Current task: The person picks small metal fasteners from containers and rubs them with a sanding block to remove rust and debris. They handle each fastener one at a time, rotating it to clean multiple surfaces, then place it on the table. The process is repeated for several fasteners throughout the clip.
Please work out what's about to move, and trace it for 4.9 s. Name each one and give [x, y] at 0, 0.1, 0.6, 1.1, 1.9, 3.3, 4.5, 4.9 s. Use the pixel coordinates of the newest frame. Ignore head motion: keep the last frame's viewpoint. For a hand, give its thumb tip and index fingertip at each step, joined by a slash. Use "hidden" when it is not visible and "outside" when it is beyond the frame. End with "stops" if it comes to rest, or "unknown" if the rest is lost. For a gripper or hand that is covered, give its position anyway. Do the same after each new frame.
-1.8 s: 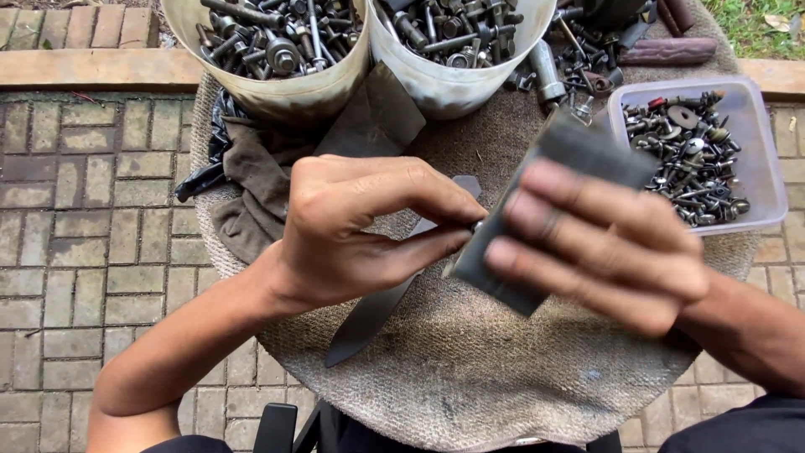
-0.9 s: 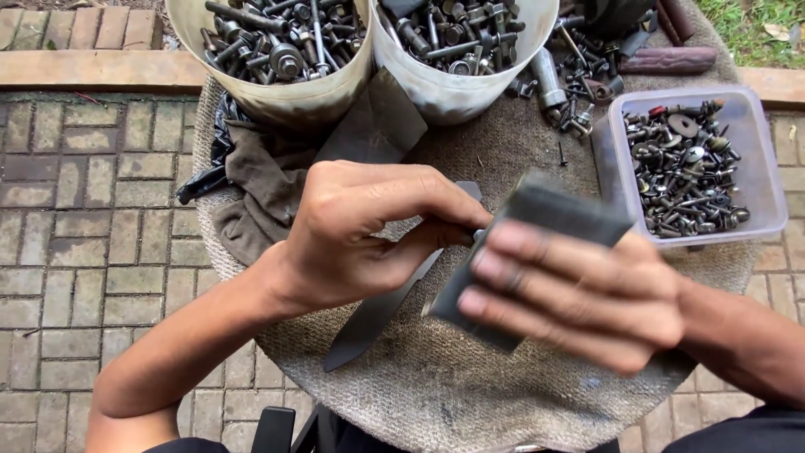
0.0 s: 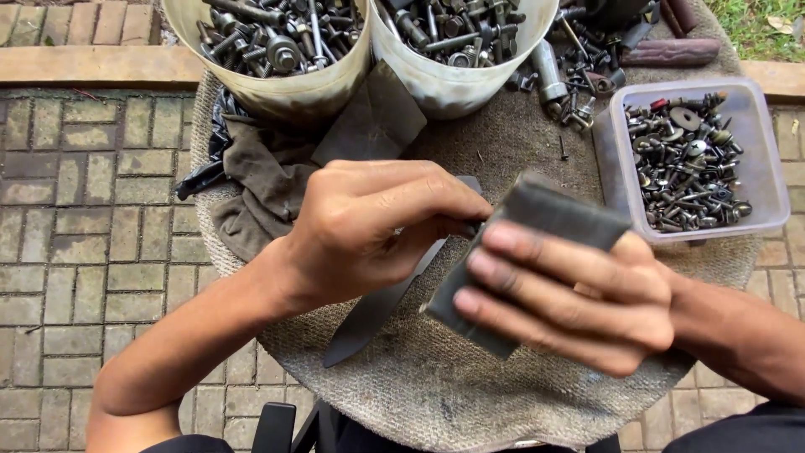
dark gray sanding block: [527, 264] [555, 216] [567, 208] [564, 212] [532, 225] [508, 223] [524, 229] [517, 248]
small metal bolt: [474, 229] hidden hidden hidden hidden hidden hidden [476, 207]
left hand: [461, 195]/[479, 215] [468, 195]/[481, 213] [474, 194]/[484, 213] [463, 190]/[479, 213] [456, 185]/[471, 197] [460, 173]/[463, 181] [476, 210]/[468, 203] [471, 208]/[473, 203]
right hand: [511, 284]/[464, 294] [519, 247]/[493, 238] [532, 212]/[506, 221] [513, 233]/[498, 229] [509, 220]/[472, 242] [505, 230]/[454, 248] [522, 252]/[476, 254] [537, 242]/[473, 261]

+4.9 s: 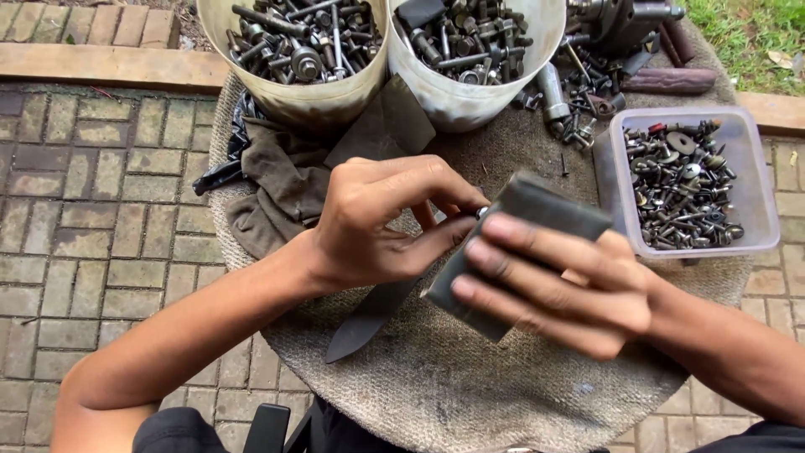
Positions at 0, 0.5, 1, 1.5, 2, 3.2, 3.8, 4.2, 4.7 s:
dark gray sanding block: [517, 255] [528, 250] [543, 230] [562, 205] [554, 221] [562, 227] [544, 239] [532, 255] [530, 265]
right hand: [536, 252]/[476, 265] [522, 271]/[475, 265] [503, 248]/[485, 243] [523, 226]/[502, 207] [515, 243]/[494, 232] [520, 238]/[503, 236] [505, 249]/[481, 250] [523, 254]/[472, 269] [542, 275]/[483, 273]

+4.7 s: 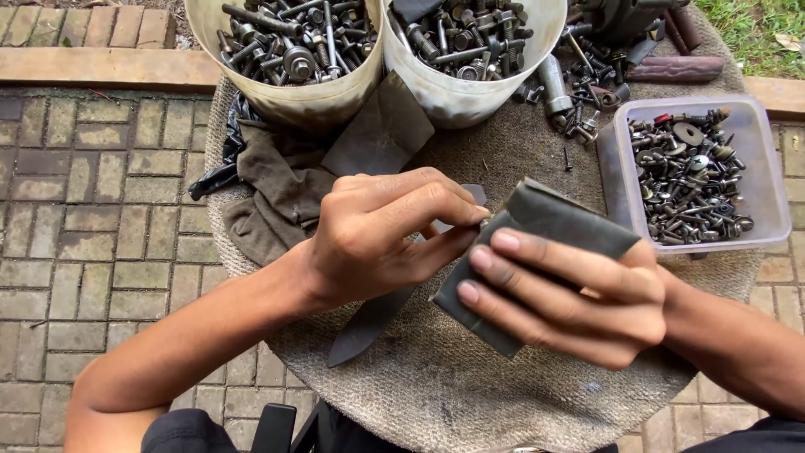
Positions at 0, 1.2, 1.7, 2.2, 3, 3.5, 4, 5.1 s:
dark gray sanding block: [533, 267] [534, 262] [664, 172] [638, 190] [619, 187] [609, 189] [607, 188] [563, 215]
small metal bolt: [483, 225] hidden [484, 234] [488, 225] [488, 198] [489, 195] [487, 188] hidden
left hand: [484, 224]/[470, 221] [487, 228]/[464, 238] [501, 235]/[462, 232] [496, 224]/[475, 221] [484, 202]/[498, 188] [485, 208]/[489, 190] [481, 201]/[485, 190] [469, 225]/[483, 220]
right hand: [546, 277]/[485, 276] [545, 291]/[487, 279] [582, 212]/[603, 185] [582, 222]/[596, 183] [568, 223]/[574, 180] [552, 218]/[562, 181] [553, 221]/[553, 182] [529, 255]/[507, 225]

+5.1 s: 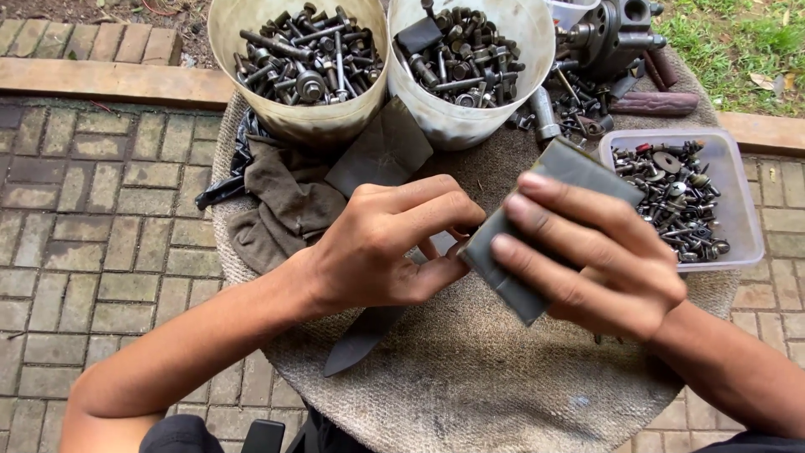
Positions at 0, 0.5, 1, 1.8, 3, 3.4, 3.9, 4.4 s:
dark gray sanding block: [550, 230] [552, 233] [547, 239] [524, 274] [527, 286] [557, 247] [540, 269] [538, 281]
small metal bolt: hidden [479, 228] [482, 228] [483, 233] [488, 242] stops
left hand: [464, 238]/[477, 233] [474, 241]/[476, 234] [472, 238]/[476, 231] [475, 239]/[484, 230] [479, 247]/[489, 237] [478, 246]/[484, 238] [479, 249]/[485, 242] [484, 249]/[490, 236]
right hand: [519, 267]/[499, 238] [511, 262]/[492, 240] [528, 271]/[491, 244] [542, 292]/[476, 293] [538, 300]/[475, 310] [513, 262]/[496, 257] [535, 294]/[490, 282] [534, 295]/[484, 299]

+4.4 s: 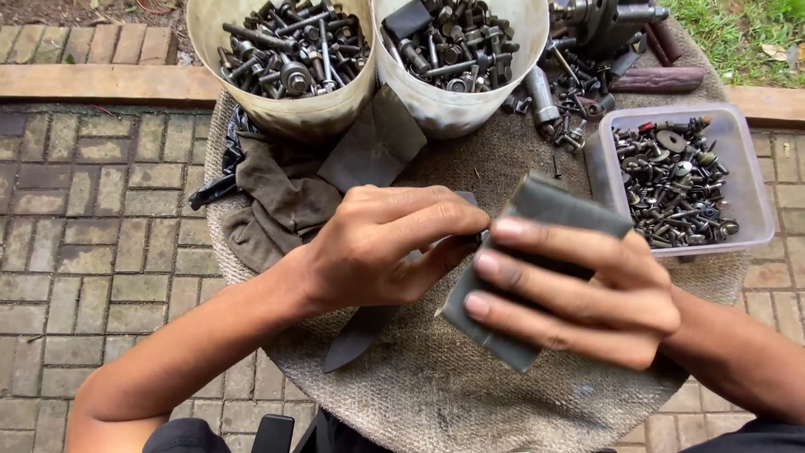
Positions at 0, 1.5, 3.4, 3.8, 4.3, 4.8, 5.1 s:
dark gray sanding block: [535, 271] [556, 229] [537, 242] [548, 237] [556, 226] [585, 234] [561, 238]
left hand: [476, 239]/[482, 225] [478, 235]/[482, 231] [470, 237]/[478, 250] [474, 236]/[476, 240] stops
right hand: [531, 285]/[479, 291] [518, 272]/[497, 242] [525, 277]/[488, 264] [548, 317]/[493, 271] [524, 277]/[484, 264] [541, 253]/[523, 248] [531, 265]/[494, 268]

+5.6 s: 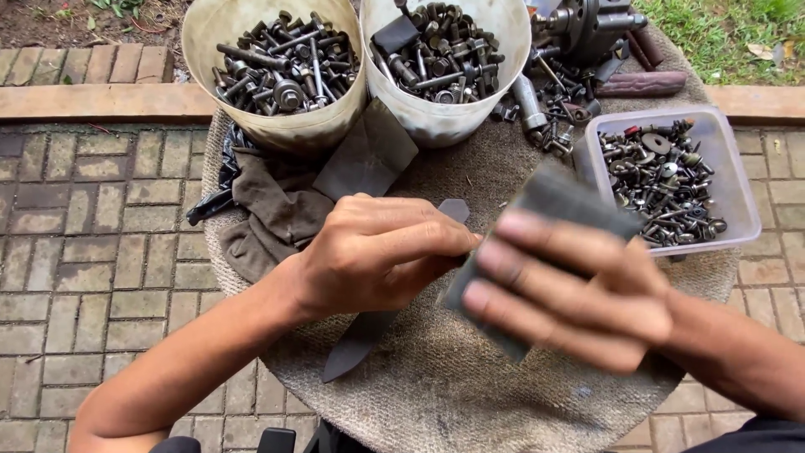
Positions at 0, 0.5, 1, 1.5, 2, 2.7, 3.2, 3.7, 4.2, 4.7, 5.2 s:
dark gray sanding block: [541, 259] [534, 278] [523, 294] [521, 290] [517, 285] [519, 290] [519, 288] [517, 295] [585, 206] [587, 200] [552, 222]
small metal bolt: [469, 255] [471, 257] [472, 260] [466, 258] [462, 256] [465, 259] [467, 260] [468, 261] [469, 262] [466, 252] [466, 234]
left hand: [462, 250]/[472, 247] [465, 255]/[471, 250] [464, 257]/[471, 251] [465, 255]/[463, 251] [465, 258]/[458, 253] [467, 263]/[458, 251] [463, 265]/[464, 254] [461, 259]/[464, 252] [462, 254]/[470, 250] [462, 251]/[468, 241] [462, 236]/[461, 226]
right hand: [508, 287]/[474, 279] [525, 292]/[476, 285] [527, 315]/[472, 304] [522, 296]/[469, 297] [520, 276]/[467, 293] [533, 278]/[474, 292] [532, 288]/[471, 296] [522, 307]/[466, 309] [536, 242]/[540, 218] [571, 257]/[551, 190] [499, 283]/[502, 239]

